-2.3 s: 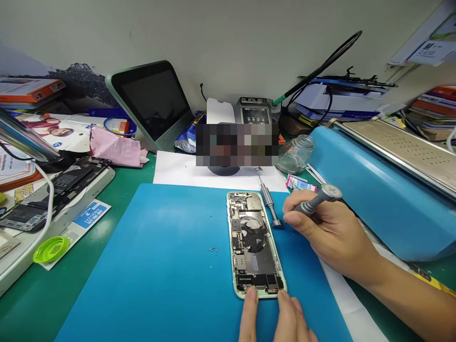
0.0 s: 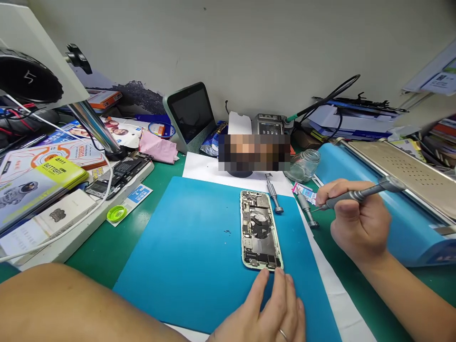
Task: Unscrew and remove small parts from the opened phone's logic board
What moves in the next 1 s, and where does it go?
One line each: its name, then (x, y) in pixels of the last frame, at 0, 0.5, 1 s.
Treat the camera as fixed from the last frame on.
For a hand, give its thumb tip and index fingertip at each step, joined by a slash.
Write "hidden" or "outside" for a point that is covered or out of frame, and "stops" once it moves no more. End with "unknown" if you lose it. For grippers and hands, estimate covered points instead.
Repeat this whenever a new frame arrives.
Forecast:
gray precision screwdriver: (353, 196) (334, 197) (308, 199)
right hand: (340, 199)/(330, 196) (314, 201)/(307, 194) (295, 208)/(307, 171)

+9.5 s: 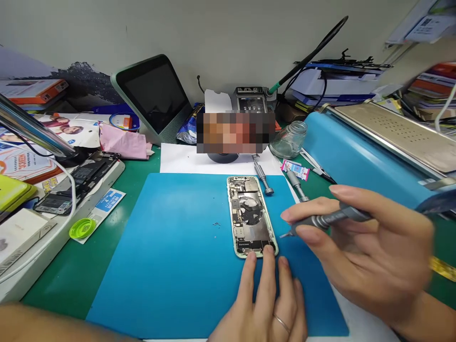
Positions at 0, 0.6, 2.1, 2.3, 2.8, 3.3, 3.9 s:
gray precision screwdriver: (321, 221) (304, 230) (301, 230) (300, 227) (304, 231) (302, 228) (301, 232)
left hand: (298, 308)/(294, 280) (303, 323)/(299, 280) (303, 318)/(301, 281) (303, 320)/(299, 279) (307, 329)/(301, 283) (306, 332)/(300, 281) (307, 327)/(302, 281)
right hand: (298, 223)/(327, 191) (287, 232)/(297, 211) (287, 231)/(300, 206) (286, 232)/(298, 208) (287, 231)/(302, 207) (285, 232)/(298, 209) (291, 233)/(305, 208)

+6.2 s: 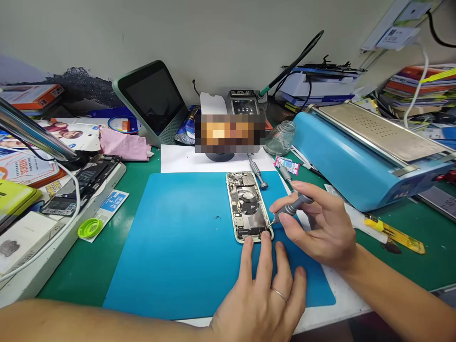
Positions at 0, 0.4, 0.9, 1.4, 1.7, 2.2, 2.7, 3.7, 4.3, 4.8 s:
gray precision screwdriver: (292, 207) (290, 208) (294, 206) (307, 186) (305, 180) (307, 179) (304, 178) (306, 172) stops
left hand: (305, 307)/(302, 264) (303, 300)/(301, 264) (302, 303)/(301, 264) (303, 304)/(302, 264) (303, 308)/(301, 265) (305, 311)/(302, 265) (304, 303)/(301, 265) (302, 281)/(302, 260) (301, 277)/(302, 260) (307, 275)/(302, 263)
right hand: (282, 210)/(294, 178) (282, 211)/(293, 180) (283, 210)/(298, 183) (293, 189)/(316, 157) (294, 182)/(314, 152) (302, 182)/(317, 154) (298, 172)/(314, 151) (292, 174)/(302, 158) (279, 182)/(300, 153) (283, 179)/(301, 146)

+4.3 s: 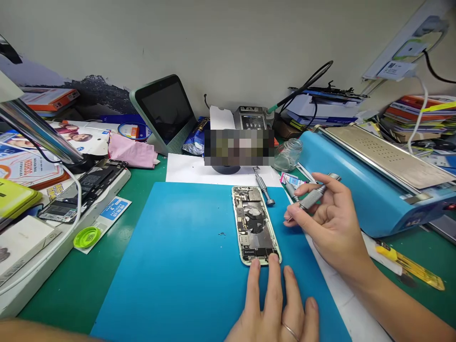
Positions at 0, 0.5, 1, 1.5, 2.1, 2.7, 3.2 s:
left hand: (310, 312)/(310, 291) (316, 311)/(310, 295) (310, 313)/(310, 293) (310, 311)/(309, 292) (312, 319)/(309, 294) (315, 328)/(307, 297) (312, 321)/(308, 293)
right hand: (287, 204)/(308, 176) (290, 201)/(309, 169) (292, 200)/(307, 168) (293, 200)/(307, 168) (293, 199)/(305, 170) (286, 203)/(304, 168) (288, 205)/(299, 166)

